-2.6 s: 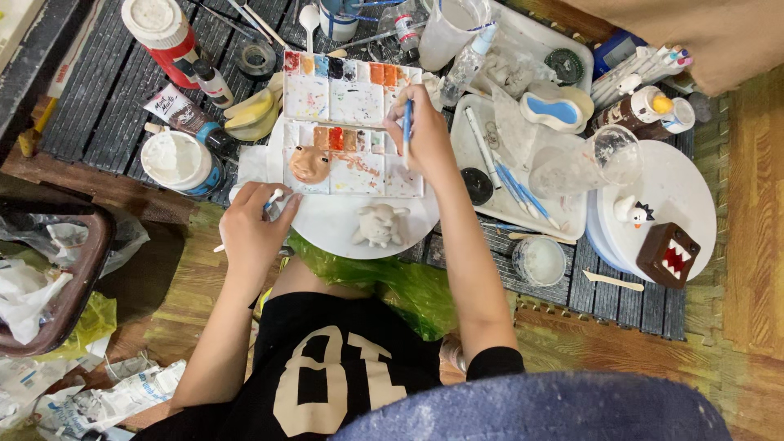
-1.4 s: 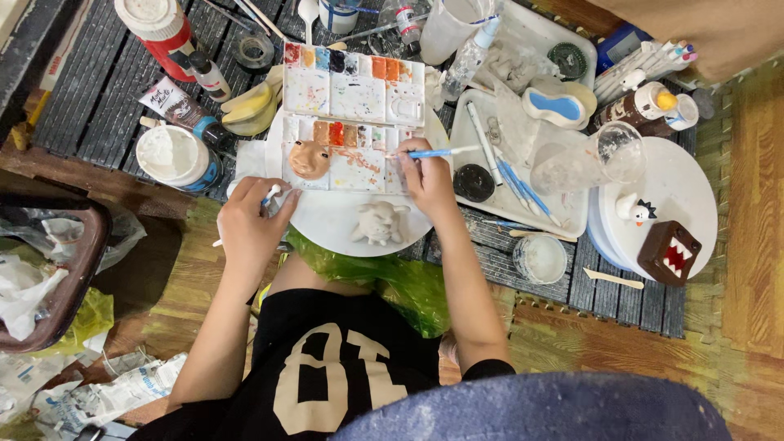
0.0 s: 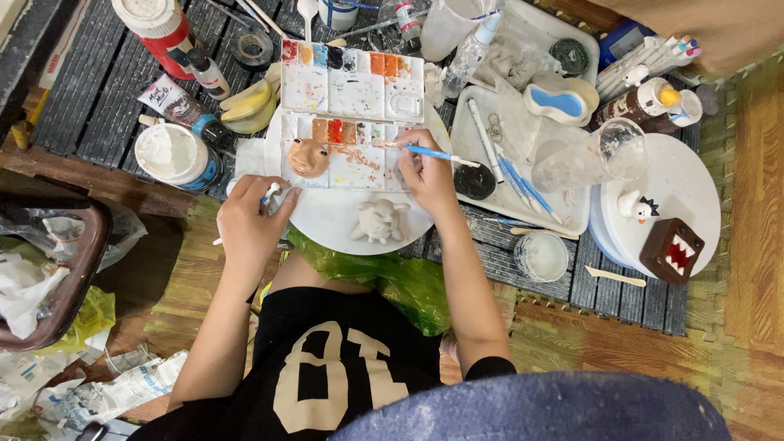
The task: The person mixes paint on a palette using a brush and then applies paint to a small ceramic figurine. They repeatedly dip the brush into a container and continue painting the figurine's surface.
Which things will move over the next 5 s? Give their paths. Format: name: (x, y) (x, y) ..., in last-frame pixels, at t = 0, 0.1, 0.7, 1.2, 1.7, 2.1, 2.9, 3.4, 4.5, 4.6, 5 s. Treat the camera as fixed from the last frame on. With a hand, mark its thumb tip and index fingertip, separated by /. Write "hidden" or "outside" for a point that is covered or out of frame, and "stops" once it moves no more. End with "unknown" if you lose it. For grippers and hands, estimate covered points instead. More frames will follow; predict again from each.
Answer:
blue-handled fine paintbrush: (429, 152) (428, 152) (427, 119) (422, 107) (420, 108) (427, 108) (431, 109) (430, 107) (406, 143) (434, 148) (488, 198)
blue sculpting tool with white tips: (265, 201) (264, 201) (264, 200) (265, 199) (264, 199) (265, 199) (265, 200) (265, 199) (262, 201) (262, 201) (237, 207)
left hand: (296, 191)/(284, 187) (296, 191)/(284, 187) (295, 189)/(282, 185) (296, 190)/(283, 186) (295, 189)/(283, 185) (295, 190)/(283, 186) (295, 191)/(282, 186) (295, 191)/(283, 187) (293, 193)/(281, 189) (293, 193)/(281, 189) (269, 195)/(260, 180)
right hand: (401, 152)/(403, 143) (399, 152)/(400, 144) (395, 132)/(399, 124) (396, 121)/(406, 109) (394, 127)/(402, 117) (396, 121)/(406, 115) (400, 122)/(410, 116) (398, 119)/(407, 116) (389, 147)/(396, 134) (418, 157)/(418, 150) (475, 221)/(478, 212)

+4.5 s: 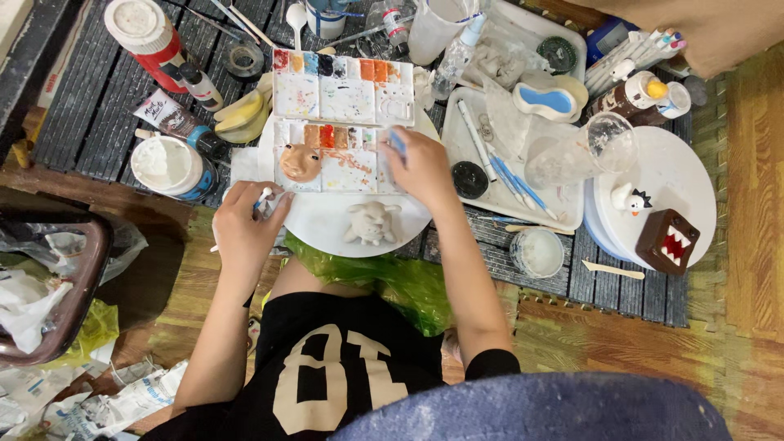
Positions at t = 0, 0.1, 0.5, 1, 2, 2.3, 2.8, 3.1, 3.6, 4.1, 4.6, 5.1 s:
blue-handled fine paintbrush: (398, 143) (426, 147) (481, 195) (421, 138) (437, 131) (442, 168) (440, 141) (404, 126) (426, 135) (452, 171) (501, 172) (505, 174)
blue sculpting tool with white tips: (258, 206) (258, 205) (233, 212) (254, 216) (251, 214) (296, 227) (232, 228) (239, 227) (216, 219) (235, 217) (214, 222) (255, 243)
left hand: (289, 197)/(277, 193) (288, 196)/(276, 193) (264, 199)/(255, 185) (284, 201)/(272, 186) (278, 200)/(268, 191) (338, 214)/(329, 195) (274, 211)/(264, 210) (263, 209)/(257, 204) (241, 209)/(231, 191) (253, 209)/(247, 202) (241, 211)/(225, 195) (274, 223)/(282, 215)
right hand: (382, 147)/(388, 135) (410, 156)/(411, 150) (470, 218)/(474, 209) (391, 138)/(402, 138) (402, 132)/(413, 135) (402, 177)/(414, 174) (404, 139)/(419, 139) (376, 128)/(392, 128) (397, 136)/(409, 138) (426, 161)/(437, 160) (481, 179)/(487, 181) (498, 173)/(516, 164)

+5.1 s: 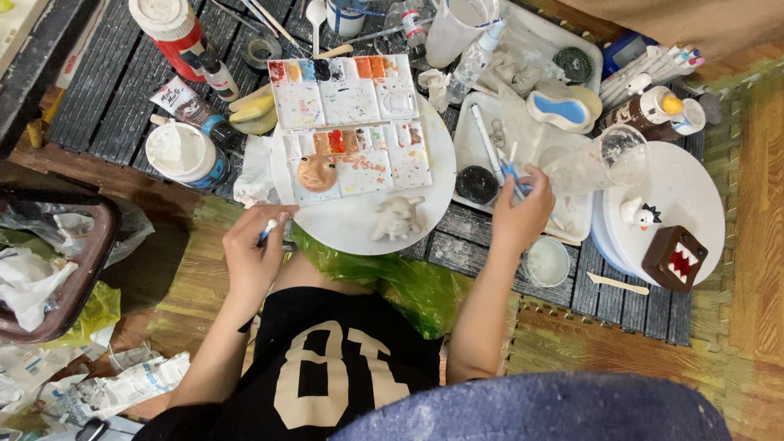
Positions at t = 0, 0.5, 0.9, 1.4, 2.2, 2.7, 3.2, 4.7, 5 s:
blue-handled fine paintbrush: (516, 179) (497, 196) stops
blue sculpting tool with white tips: (265, 234) (264, 233) (316, 260) (387, 209) (400, 227) (339, 243) (337, 244) (434, 174) (432, 171)
white paint jar with blue label: (186, 156) (186, 156) (186, 156) (189, 166) (296, 226) (301, 229) (301, 230) (300, 221) (300, 221)
left hand: (285, 215)/(292, 207) (285, 219)/(291, 225) (319, 264)/(317, 197) (234, 197)/(149, 147) (306, 255)/(292, 192) (305, 260)/(302, 191) (303, 263)/(303, 191) (307, 251)/(294, 185) (307, 252)/(294, 187)
right hand: (507, 178)/(526, 170) (453, 192)/(460, 186) (347, 260)/(348, 227) (431, 212)/(431, 214) (444, 247)/(441, 242) (372, 267)/(355, 258) (367, 248)/(363, 242) (457, 193)/(460, 188) (451, 194)/(457, 189)

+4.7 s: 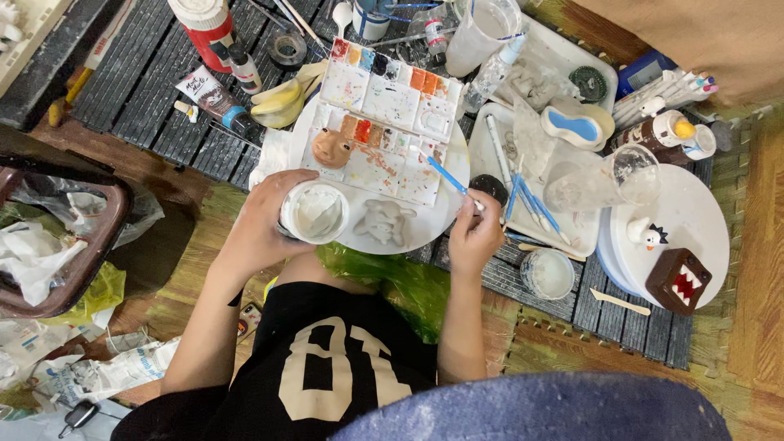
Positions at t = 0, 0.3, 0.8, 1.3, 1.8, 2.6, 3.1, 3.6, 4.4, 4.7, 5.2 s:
blue sculpting tool with white tips: (447, 176) (445, 174) (444, 176) (447, 175) (450, 169) (375, 242) (349, 234) (396, 230) (450, 175) (446, 174) (444, 174)
right hand: (469, 197)/(472, 193) (463, 198)/(468, 194) (463, 202)/(466, 197) (468, 202)/(472, 195) (478, 195)/(479, 187) (406, 251)/(411, 250) (370, 243)/(371, 240) (445, 229)/(441, 226) (480, 191)/(481, 187) (470, 195)/(472, 189) (466, 201)/(467, 194)

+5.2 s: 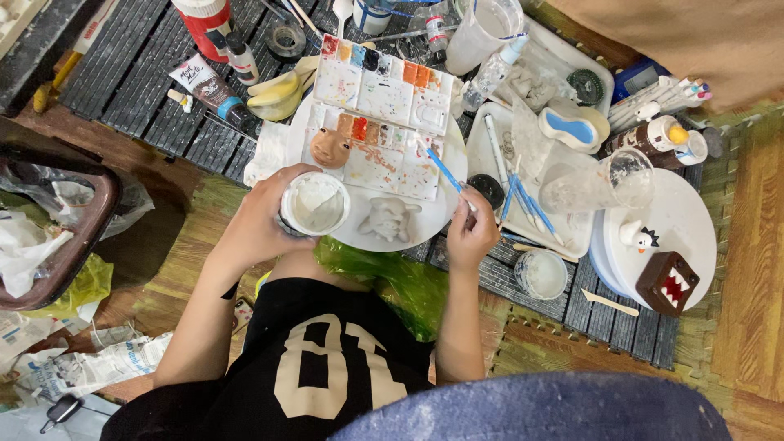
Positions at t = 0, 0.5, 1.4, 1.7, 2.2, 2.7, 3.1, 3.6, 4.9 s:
blue sculpting tool with white tips: (445, 170) (429, 232) (356, 219) (376, 211) (414, 212) (462, 171) (457, 168) (449, 172) (448, 183)
right hand: (466, 198)/(466, 191) (478, 244)/(483, 242) (390, 217)/(391, 209) (416, 211)/(420, 208) (461, 210)/(460, 208) (494, 186)/(493, 185) (484, 183)/(486, 182) (466, 194)/(471, 191) (467, 206)/(473, 204)

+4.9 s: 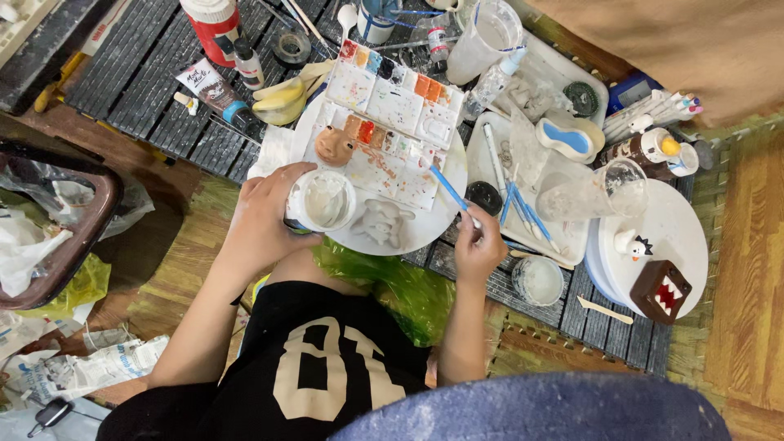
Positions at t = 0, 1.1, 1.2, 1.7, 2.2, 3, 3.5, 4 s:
blue sculpting tool with white tips: (448, 189) (472, 173) (469, 171) (471, 187) (495, 201) (161, 145) (204, 201) (184, 182)
white paint jar with blue label: (321, 202) (206, 162) (198, 159) (223, 132) (223, 132) (210, 141) (261, 222) (268, 211)
black round jar lid: (484, 197) (484, 197) (484, 197) (484, 197) (484, 197) (523, 186) (304, 208) (323, 195)
left hand: (319, 243)/(314, 168) (246, 182)/(184, 137) (236, 175)/(166, 136) (262, 162)/(173, 133) (489, 213)/(494, 198) (244, 167)/(180, 138) (287, 253)/(246, 183) (281, 231)/(231, 195)
right hand: (467, 212)/(473, 209) (491, 203)/(490, 202) (486, 206)/(485, 206) (476, 220)/(476, 217) (453, 228)/(461, 223) (499, 187)/(542, 168) (285, 237)/(300, 181) (303, 219)/(321, 173)

